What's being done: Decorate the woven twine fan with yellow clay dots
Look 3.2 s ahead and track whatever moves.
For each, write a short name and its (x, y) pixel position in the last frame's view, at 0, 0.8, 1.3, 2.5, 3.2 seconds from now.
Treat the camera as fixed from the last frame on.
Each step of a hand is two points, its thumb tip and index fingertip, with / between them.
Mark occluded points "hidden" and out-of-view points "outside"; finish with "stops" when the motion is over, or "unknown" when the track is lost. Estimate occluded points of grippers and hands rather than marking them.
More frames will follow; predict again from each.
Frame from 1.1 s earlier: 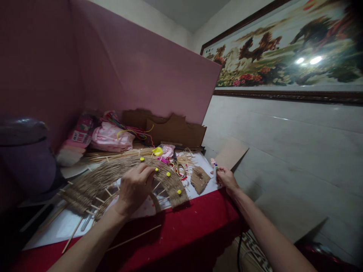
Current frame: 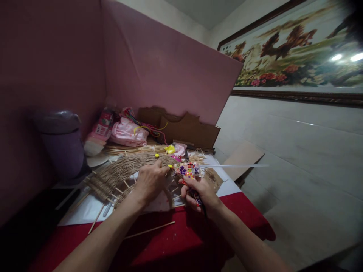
floral-patterned hot glue gun: (189, 172) (187, 170) (183, 169) (183, 170) (197, 169)
left hand: (166, 172)/(167, 174) (163, 169)/(164, 171) (160, 169)/(165, 167) (159, 169)/(164, 167) (161, 168)/(165, 164)
right hand: (185, 175)/(181, 182) (181, 172)/(179, 181) (176, 173)/(176, 183) (177, 173)/(177, 183) (199, 170)/(189, 175)

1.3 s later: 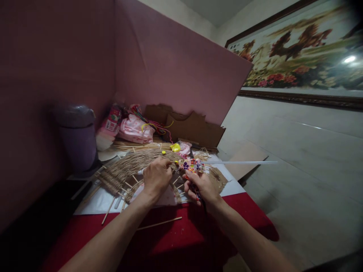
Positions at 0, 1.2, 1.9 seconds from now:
floral-patterned hot glue gun: (192, 166) (192, 167) (208, 167)
right hand: (186, 170)/(185, 179) (186, 170)/(185, 180) (208, 168)/(198, 172)

